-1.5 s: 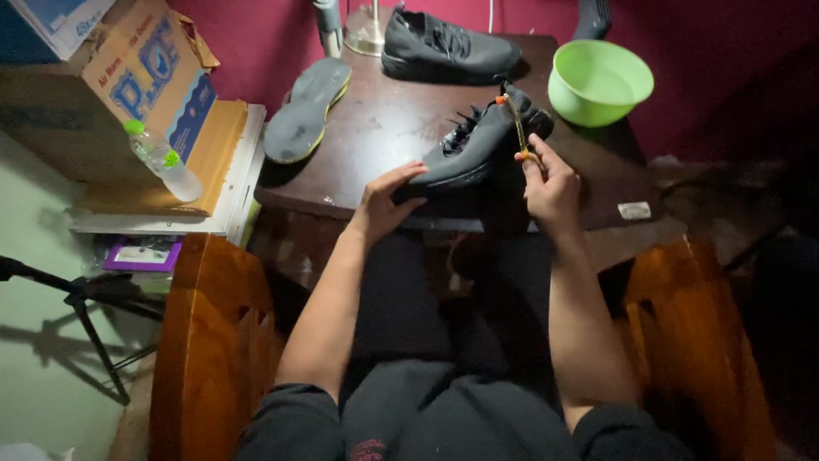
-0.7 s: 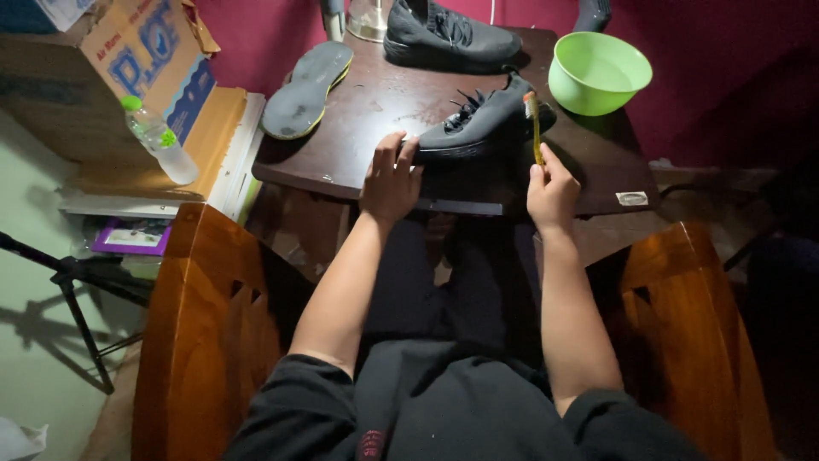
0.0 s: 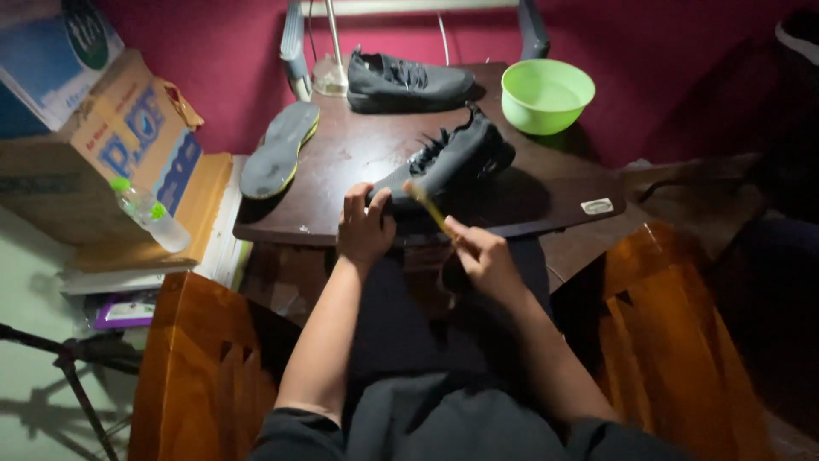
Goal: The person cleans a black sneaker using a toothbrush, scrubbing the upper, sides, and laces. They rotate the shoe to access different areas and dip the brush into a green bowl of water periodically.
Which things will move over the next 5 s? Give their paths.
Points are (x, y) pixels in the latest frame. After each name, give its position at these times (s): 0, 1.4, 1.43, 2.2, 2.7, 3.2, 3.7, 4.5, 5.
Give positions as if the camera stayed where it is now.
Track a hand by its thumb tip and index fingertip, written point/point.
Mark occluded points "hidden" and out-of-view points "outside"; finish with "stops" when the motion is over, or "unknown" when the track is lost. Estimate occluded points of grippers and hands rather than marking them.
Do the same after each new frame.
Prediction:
black sneaker: (450, 163) (461, 206) stops
yellow and orange toothbrush: (439, 219) (423, 277) (424, 273) (479, 227) (434, 246) (451, 242) (447, 253) (473, 234) (458, 250)
left hand: (387, 213)/(387, 189) (402, 249)/(398, 219) stops
right hand: (455, 247)/(445, 222) (440, 297)/(428, 278) (450, 287)/(438, 269) (485, 250)/(483, 233) (446, 273)/(442, 255) (465, 269)/(457, 251) (463, 282)/(453, 259) (483, 257)/(474, 242) (469, 280)/(460, 260)

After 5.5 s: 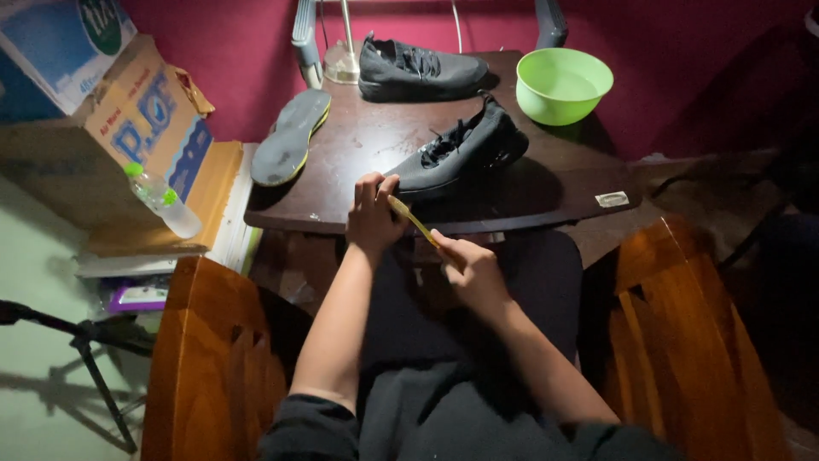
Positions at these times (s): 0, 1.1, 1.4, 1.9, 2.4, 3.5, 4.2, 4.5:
yellow and orange toothbrush: (424, 230) (495, 191) (458, 193) (496, 173) (475, 200) (481, 186) (524, 169) (442, 228)
right hand: (438, 253)/(426, 236) (498, 214)/(497, 198) (470, 227)/(461, 207) (498, 197)/(499, 178) (486, 223)/(480, 208) (490, 211)/(485, 192) (529, 191)/(529, 173) (474, 239)/(459, 220)

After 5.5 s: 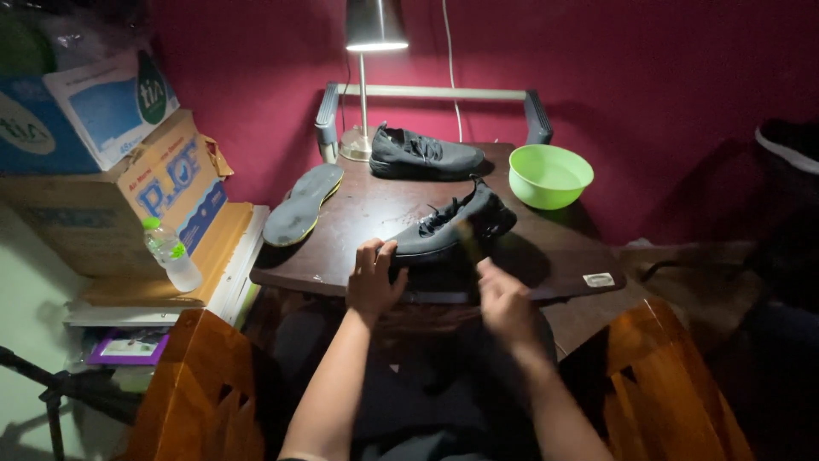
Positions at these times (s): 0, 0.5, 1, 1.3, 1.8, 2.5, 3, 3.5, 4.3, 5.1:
black sneaker: (456, 229) (456, 229) (455, 229) (453, 231) (455, 232) (452, 233) (453, 234) (454, 235) (452, 237) (419, 233)
yellow and orange toothbrush: (476, 254) (430, 296) (492, 254) (473, 258) (481, 258) (506, 245) (516, 227) (518, 228) (430, 300) (510, 272)
left hand: (405, 272)/(395, 243) (404, 269)/(396, 244) (405, 274)/(396, 244) (403, 276)/(395, 244) (407, 273)/(397, 245) (406, 277)/(397, 249) (409, 279)/(401, 249) (408, 280)/(400, 251) (404, 279)/(394, 250) (447, 287)/(427, 253)
right hand: (484, 278)/(478, 262) (466, 332)/(442, 302) (502, 277)/(497, 259) (489, 293)/(477, 267) (489, 281)/(485, 263) (516, 277)/(510, 255) (527, 250)/(523, 233) (527, 249)/(524, 229) (447, 329)/(435, 308) (522, 293)/(520, 276)

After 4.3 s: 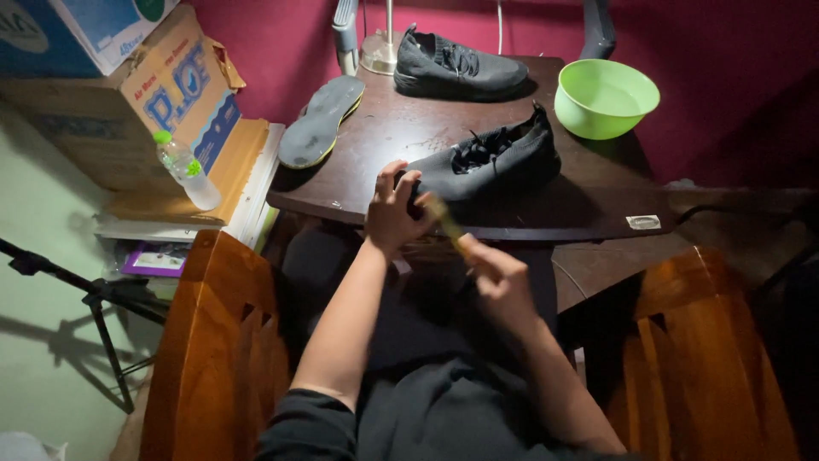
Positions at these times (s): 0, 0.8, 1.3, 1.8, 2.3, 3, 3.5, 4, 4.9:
black sneaker: (484, 163) (448, 156) (451, 158) (471, 174) (458, 171) (461, 169) stops
yellow and orange toothbrush: (454, 232) (544, 206) (540, 197) (490, 171) (520, 146) (471, 169) (483, 163) (514, 145) (541, 129)
left hand: (427, 207)/(418, 175) (474, 219)/(455, 179) (411, 166)/(371, 144) (432, 227)/(419, 174) (434, 209)/(397, 170) (442, 211)/(411, 167) (436, 210)/(405, 166) stops
right hand: (471, 262)/(459, 241) (555, 230)/(555, 212) (550, 218)/(547, 199) (506, 197)/(495, 177) (528, 161)/(521, 156) (497, 189)/(485, 181) (513, 184)/(496, 174) (538, 158)/(521, 154) (553, 148)/(545, 139)

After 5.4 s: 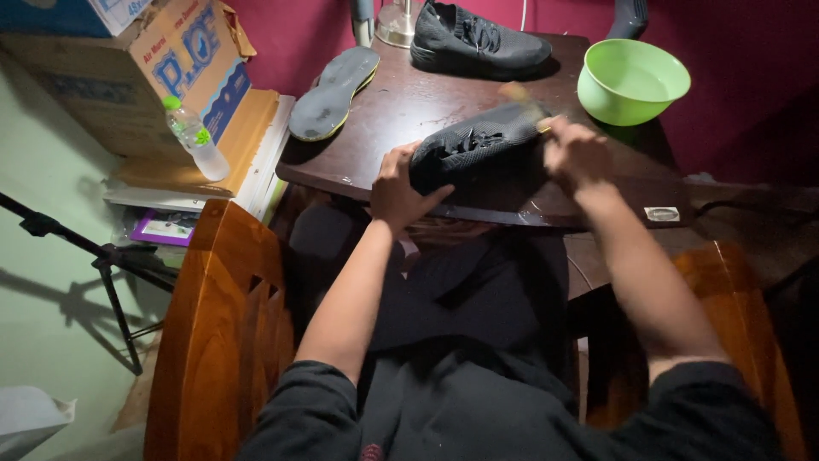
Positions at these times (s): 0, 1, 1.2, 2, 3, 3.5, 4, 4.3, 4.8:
yellow and orange toothbrush: (537, 115) (519, 150) (585, 123) (581, 121) (510, 173) (574, 108) (501, 148) (568, 128) (508, 152)
right hand: (549, 138)/(549, 131) (545, 167)/(532, 155) (596, 138)/(587, 131) (588, 138)/(585, 131) (533, 198)/(522, 186) (584, 125)/(575, 124) (523, 162)/(514, 155) (588, 148)/(578, 137) (537, 171)/(520, 160)

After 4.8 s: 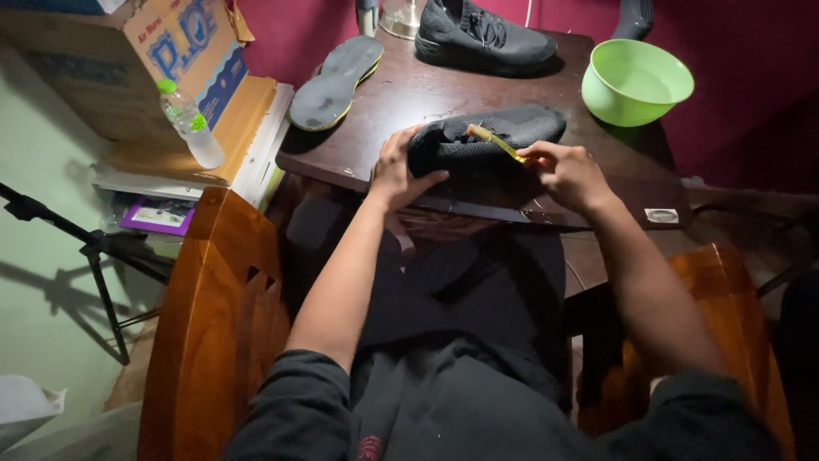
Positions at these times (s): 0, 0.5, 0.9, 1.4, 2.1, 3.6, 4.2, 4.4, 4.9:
black sneaker: (485, 140) (485, 142) (483, 141) (482, 144) (482, 139) (465, 102) stops
yellow and orange toothbrush: (507, 149) (501, 139) (490, 144) (553, 134) (532, 162) (519, 119) (516, 83) (511, 113) (472, 125)
left hand: (449, 177)/(424, 125) (448, 177)/(424, 126) (448, 177)/(425, 127) (448, 176)/(423, 126) (447, 173)/(421, 126) (429, 111)/(412, 114) (431, 113)/(407, 120) (428, 113)/(407, 120) (416, 113)/(386, 104)
right hand: (535, 169)/(518, 157) (531, 159)/(516, 147) (521, 162)/(506, 156) (578, 149)/(560, 144) (554, 183)/(543, 172) (536, 149)/(529, 139) (533, 106)/(525, 97) (524, 139)/(516, 126) (490, 153)/(477, 139)

